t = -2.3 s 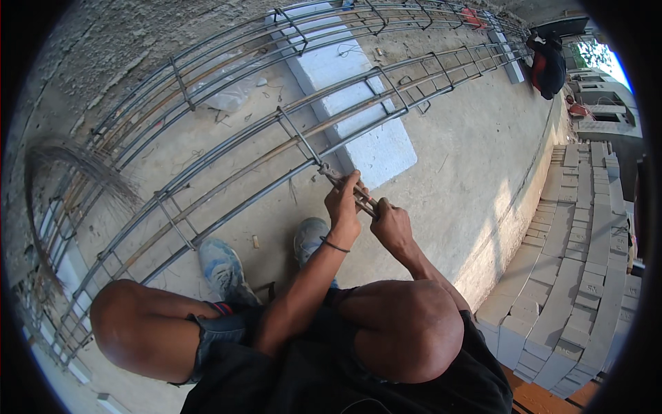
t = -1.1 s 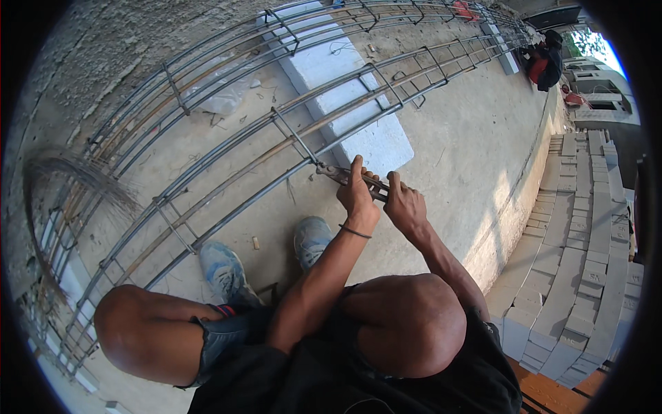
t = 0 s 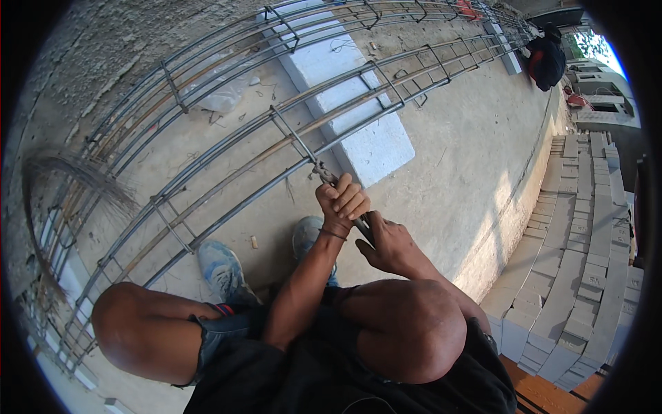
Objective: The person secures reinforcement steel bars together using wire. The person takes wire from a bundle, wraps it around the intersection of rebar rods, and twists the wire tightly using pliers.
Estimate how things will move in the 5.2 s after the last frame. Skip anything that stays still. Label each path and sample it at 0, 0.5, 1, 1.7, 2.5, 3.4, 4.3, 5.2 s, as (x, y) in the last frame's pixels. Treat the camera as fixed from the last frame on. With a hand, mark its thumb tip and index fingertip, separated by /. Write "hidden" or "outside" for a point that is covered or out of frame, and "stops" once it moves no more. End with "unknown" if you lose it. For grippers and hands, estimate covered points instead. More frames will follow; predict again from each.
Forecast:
steel pliers: (346, 204) (358, 196) (353, 194) (355, 193) (348, 206) (348, 204) (357, 214) (373, 197)
short piece of tie wire: hidden hidden (371, 182) hidden hidden hidden (328, 172) (338, 191)
left hand: (330, 192)/(332, 197) (353, 170)/(349, 181) (340, 170)/(349, 166) (350, 175)/(355, 169) (340, 189)/(359, 161) (336, 183)/(353, 167) (346, 180)/(354, 174) (329, 178)/(336, 174)
right hand: (365, 237)/(374, 226) (378, 223)/(382, 213) (381, 226)/(379, 204) (389, 217)/(387, 202) (365, 227)/(376, 206) (370, 222)/(376, 210) (356, 229)/(357, 230) (382, 212)/(377, 212)

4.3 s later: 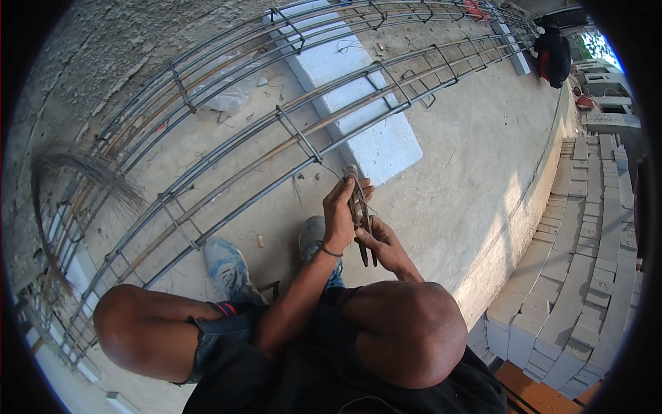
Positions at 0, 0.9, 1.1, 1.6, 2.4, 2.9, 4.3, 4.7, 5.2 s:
steel pliers: (361, 214) (377, 197) (358, 199) (355, 197) (347, 187) (347, 199) (345, 202) (349, 203) (345, 215)
short piece of tie wire: (332, 172) (342, 191) (334, 188) (333, 187) hidden hidden hidden hidden hidden
left hand: (350, 180)/(358, 174) (333, 178)/(340, 174) (333, 184)/(338, 187) (335, 186)/(337, 178) (350, 165)/(353, 189) (350, 175)/(352, 189) (335, 175)/(350, 175) (346, 170)/(358, 176) (351, 185)/(352, 183)
right hand: (360, 230)/(361, 230) (386, 212)/(382, 213) (372, 216)/(365, 214) (367, 218)/(363, 213) (361, 216)/(371, 210) (352, 238)/(352, 223) (355, 233)/(369, 210) (359, 228)/(372, 198) (358, 225)/(360, 216)

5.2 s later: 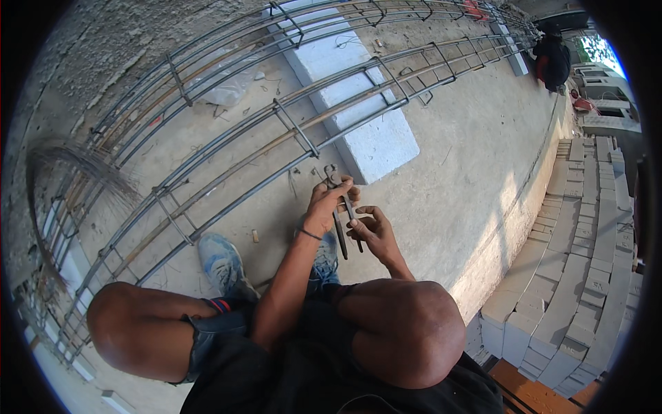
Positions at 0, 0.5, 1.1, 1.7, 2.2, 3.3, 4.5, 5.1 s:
short piece of tie wire: hidden hidden (352, 200) (339, 205) (339, 183) (350, 168) (353, 172) (316, 158)
left hand: (349, 180)/(349, 179) (348, 188)/(348, 188) (336, 187)/(334, 177) (299, 152)/(335, 147) (310, 145)/(339, 140) (341, 152)/(340, 141) (347, 159)/(348, 156) (309, 142)/(315, 139)
right hand: (355, 220)/(357, 212) (342, 215)/(349, 207) (352, 208)/(357, 208) (354, 218)/(356, 213) (350, 206)/(349, 194) (356, 192)/(348, 194) (359, 179)/(353, 176) (341, 193)/(344, 177)

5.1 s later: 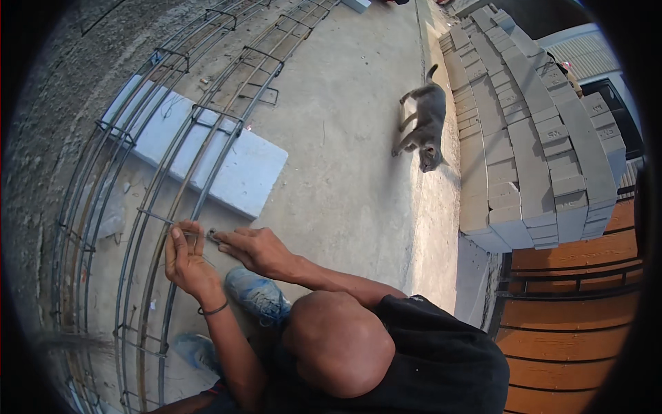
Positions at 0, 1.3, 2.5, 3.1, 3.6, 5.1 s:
short piece of tie wire: (189, 237) (209, 249) (242, 213) (258, 216) (240, 206) (245, 219)
left hand: (174, 231)/(180, 222) (190, 224)/(195, 217) (241, 225)/(249, 227) (256, 229)/(263, 231) (235, 224)/(242, 223) (237, 227)/(239, 223)
right hand: (226, 252)/(220, 236) (395, 296)/(400, 288) (245, 196)/(238, 190) (268, 203)/(265, 199) (255, 212)/(259, 208) (254, 213)/(254, 207)

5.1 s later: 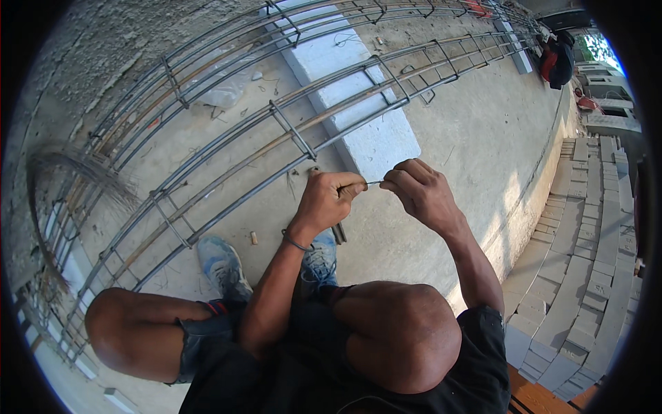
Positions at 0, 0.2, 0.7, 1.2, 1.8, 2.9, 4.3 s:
short piece of tie wire: (373, 183) (377, 194) (373, 164) (327, 117) (295, 132) (304, 133) (286, 130)
left hand: (359, 184)/(361, 182) (363, 195)/(368, 192) (368, 169)/(357, 157) (245, 97)/(243, 93) (286, 122)/(273, 150) (292, 118)/(281, 142) (276, 124)/(271, 126)
right hand: (388, 185)/(392, 179) (391, 191)/(398, 188) (376, 161)/(366, 162) (352, 120)/(341, 114) (310, 138)/(314, 138) (319, 141)/(322, 139) (314, 138)/(307, 128)

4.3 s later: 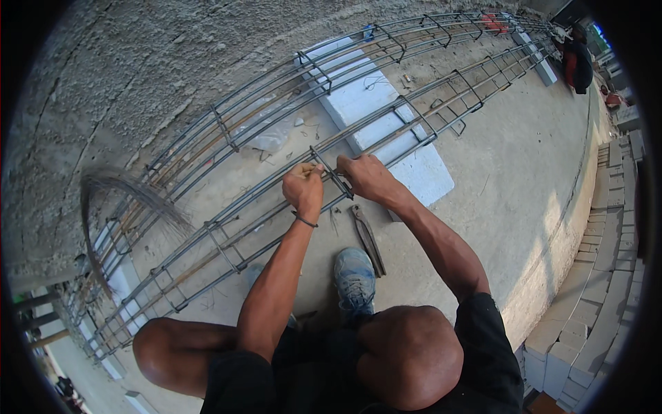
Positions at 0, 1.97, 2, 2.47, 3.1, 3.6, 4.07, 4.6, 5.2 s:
left hand: (320, 166)/(316, 168) (335, 161)/(332, 162) (332, 160)/(330, 162) (328, 160)/(328, 155) (333, 183)/(337, 179) (320, 157)/(330, 170) (346, 143)/(350, 145) (342, 169)/(346, 163) (347, 172)/(352, 165)
right hand: (354, 178)/(346, 169) (338, 187)/(342, 176) (335, 183)/(341, 174) (339, 182)/(339, 173) (337, 173)/(338, 165) (334, 170)/(337, 165) (342, 170)/(349, 161) (353, 163)/(354, 159) (355, 164)/(358, 158)

